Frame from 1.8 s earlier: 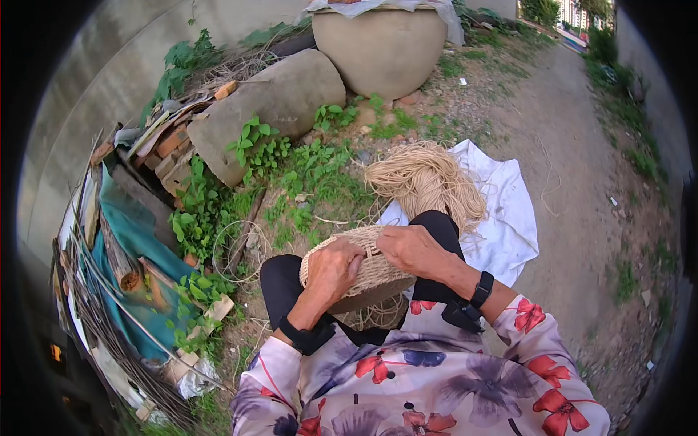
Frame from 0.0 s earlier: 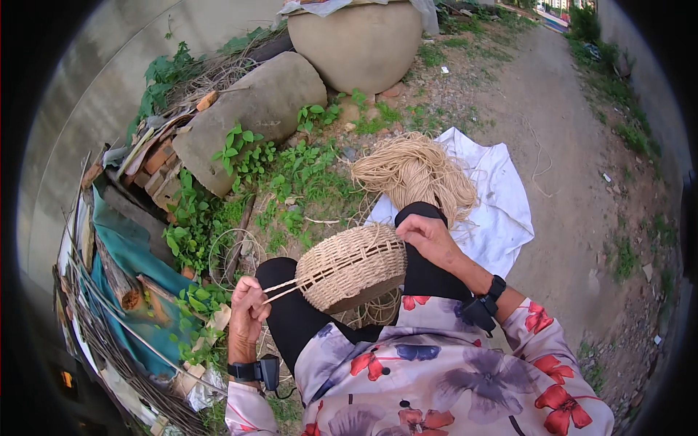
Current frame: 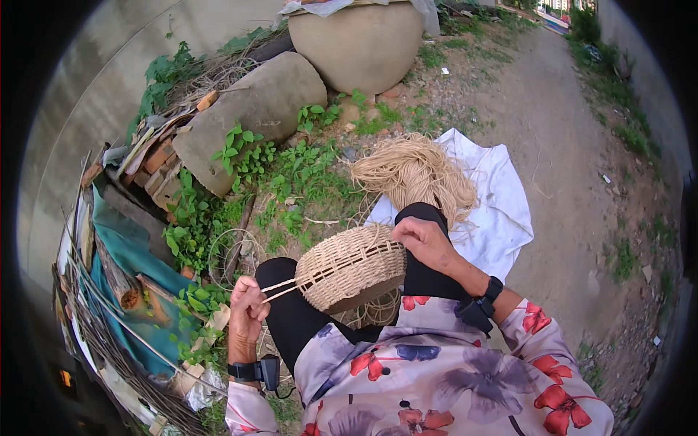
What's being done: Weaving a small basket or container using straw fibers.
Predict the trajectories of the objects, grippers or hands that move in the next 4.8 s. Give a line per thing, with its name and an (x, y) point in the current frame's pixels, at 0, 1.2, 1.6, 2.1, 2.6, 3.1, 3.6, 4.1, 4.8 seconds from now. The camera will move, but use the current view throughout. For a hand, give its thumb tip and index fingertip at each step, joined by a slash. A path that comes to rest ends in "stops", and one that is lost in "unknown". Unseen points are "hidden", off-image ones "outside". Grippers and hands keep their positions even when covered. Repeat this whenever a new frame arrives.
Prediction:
straw weaving cord: (318, 276) (332, 262) (344, 262) (345, 263) (343, 266) (356, 264) (363, 259) (322, 283) (330, 285)
left hand: (258, 287)/(254, 286) (318, 267)/(320, 264) (336, 269)/(337, 266) (335, 270)/(337, 267) (337, 272)/(338, 268) (349, 271)/(348, 265) (335, 274)/(335, 276) (279, 298)/(282, 305) (289, 288)/(298, 301)
right hand: (408, 238)/(400, 234) (358, 257)/(356, 253) (362, 254)/(364, 252) (356, 260)/(358, 259) (351, 264)/(362, 271) (365, 262)/(364, 265) (398, 231)/(390, 225) (404, 233)/(398, 230) (378, 268)/(379, 263)

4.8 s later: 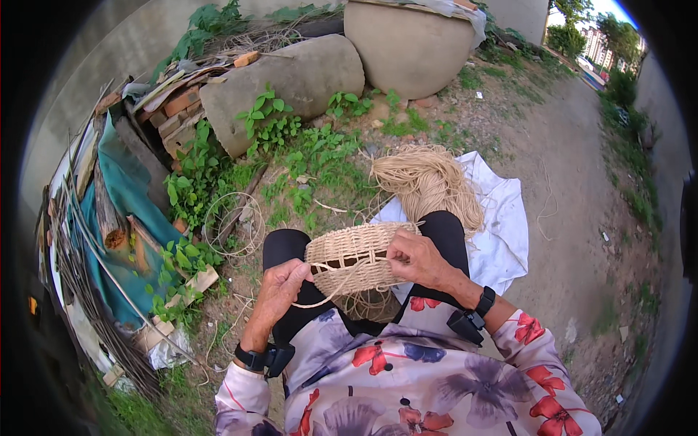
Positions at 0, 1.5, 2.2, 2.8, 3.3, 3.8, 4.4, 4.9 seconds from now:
straw weaving cord: (344, 269) (343, 259) (360, 257) (338, 264) (323, 259) (297, 312) (336, 258) (357, 260)
left hand: (301, 262)/(305, 278) (281, 263)/(276, 264) (326, 263)/(324, 262) (280, 266)/(279, 258) (218, 268)/(216, 270) (221, 315)/(220, 315) (327, 257)/(326, 256) (351, 262)/(352, 254)
right hand: (393, 263)/(395, 258) (433, 233)/(433, 228) (435, 227)/(434, 222) (437, 229)/(436, 224) (441, 228)/(442, 224) (386, 230)/(388, 216) (364, 266)/(354, 253) (376, 263)/(374, 259)

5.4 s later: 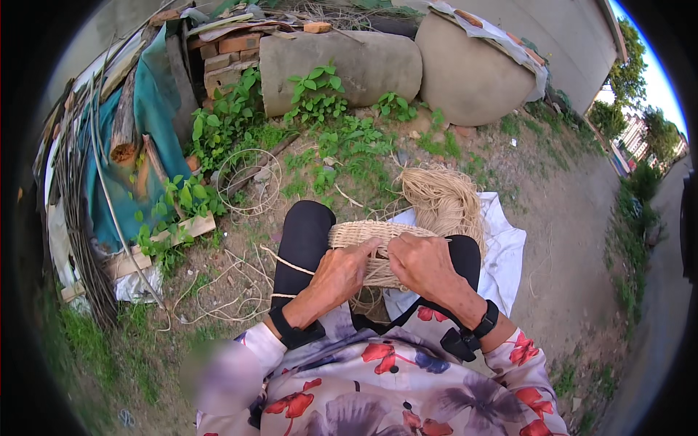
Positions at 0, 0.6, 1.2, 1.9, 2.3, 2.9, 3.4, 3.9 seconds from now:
woven straw basket: (384, 253) (386, 252) (390, 252) (399, 254) (399, 254) (390, 251) (392, 251) (387, 256)
straw weaving cord: (382, 255) (374, 261) (376, 268) (401, 254) (348, 235) (375, 255) (374, 255) (374, 249)
left hand: (360, 262)/(377, 240) (362, 261)/(376, 243) (367, 259)/(372, 252) (363, 239)/(361, 237) (325, 226)/(324, 222) (362, 258)/(381, 226) (365, 249)/(367, 210) (322, 242)/(324, 237)
right hand: (394, 257)/(399, 254) (382, 262)/(388, 261) (385, 267)/(378, 259) (440, 240)/(437, 225) (367, 256)/(359, 234) (392, 250)/(395, 250) (385, 253)/(389, 252) (438, 236)/(442, 229)

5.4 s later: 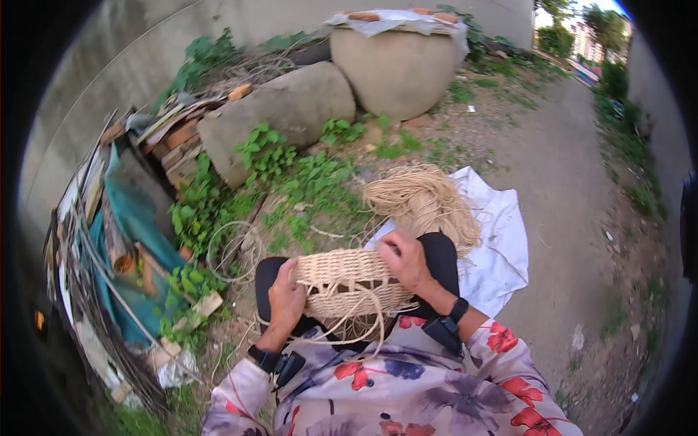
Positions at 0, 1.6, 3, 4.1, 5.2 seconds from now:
straw weaving cord: (349, 292) (327, 290) (361, 269) stops
left hand: (296, 288)/(293, 264) (279, 292)/(271, 277) (278, 276)/(288, 294) (192, 320)/(186, 316) (205, 314)/(208, 323)
right hand: (377, 249)/(382, 248) (365, 244)/(363, 240) (446, 218)/(441, 233) (482, 225)/(480, 229) (479, 207)/(464, 210)

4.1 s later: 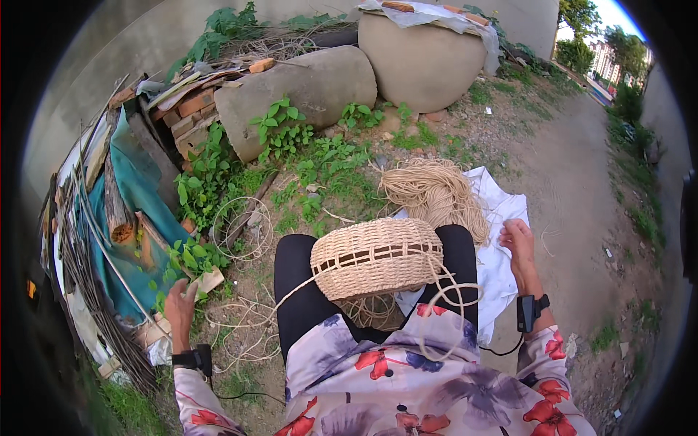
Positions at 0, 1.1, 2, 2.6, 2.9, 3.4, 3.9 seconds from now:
straw weaving cord: (382, 254) (385, 254) (418, 248) (404, 246) (395, 249) (371, 256) (357, 266)
left hand: (196, 290)/(189, 285) (211, 285)/(213, 295) (369, 259)/(383, 251) (364, 252)/(370, 244) (356, 264)/(351, 263) (312, 271)/(312, 288) (341, 255)/(342, 258)
right hand: (507, 224)/(504, 227) (512, 205)/(496, 206) (466, 234)/(470, 244) (445, 246)/(443, 239) (434, 249)/(432, 239) (434, 248)/(429, 242) (389, 270)/(389, 261)

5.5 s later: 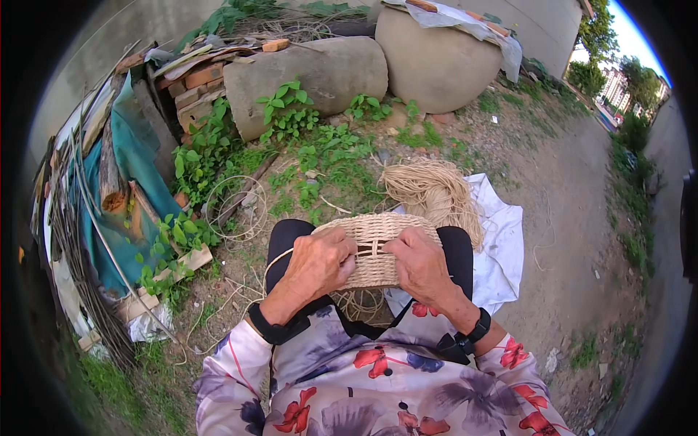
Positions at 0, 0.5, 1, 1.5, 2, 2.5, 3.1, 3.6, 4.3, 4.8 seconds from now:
woven straw basket: (374, 251) (377, 251) (370, 252) (370, 252) (367, 253) (362, 254) (380, 261) (407, 257) (375, 258) (379, 256)
straw weaving cord: (371, 249) (380, 246) (356, 251) (342, 254) (354, 252) (397, 253) (381, 257) (384, 265) (388, 257) (375, 258)
left hand: (350, 259)/(350, 252) (343, 260)/(344, 253) (316, 263)/(319, 248) (326, 260)/(320, 257) (325, 261)/(329, 259) (390, 256)/(391, 263) (349, 255)/(352, 259) (382, 258)/(391, 244) (373, 266)/(376, 262) (367, 259)/(367, 257)
right hand: (399, 259)/(394, 253) (432, 257)/(422, 250) (406, 261)/(396, 253) (362, 257)/(363, 254) (404, 228)/(398, 217) (425, 229)/(423, 224) (418, 266)/(414, 259) (374, 291)/(357, 234) (406, 266)/(408, 267) (380, 265)/(375, 274)

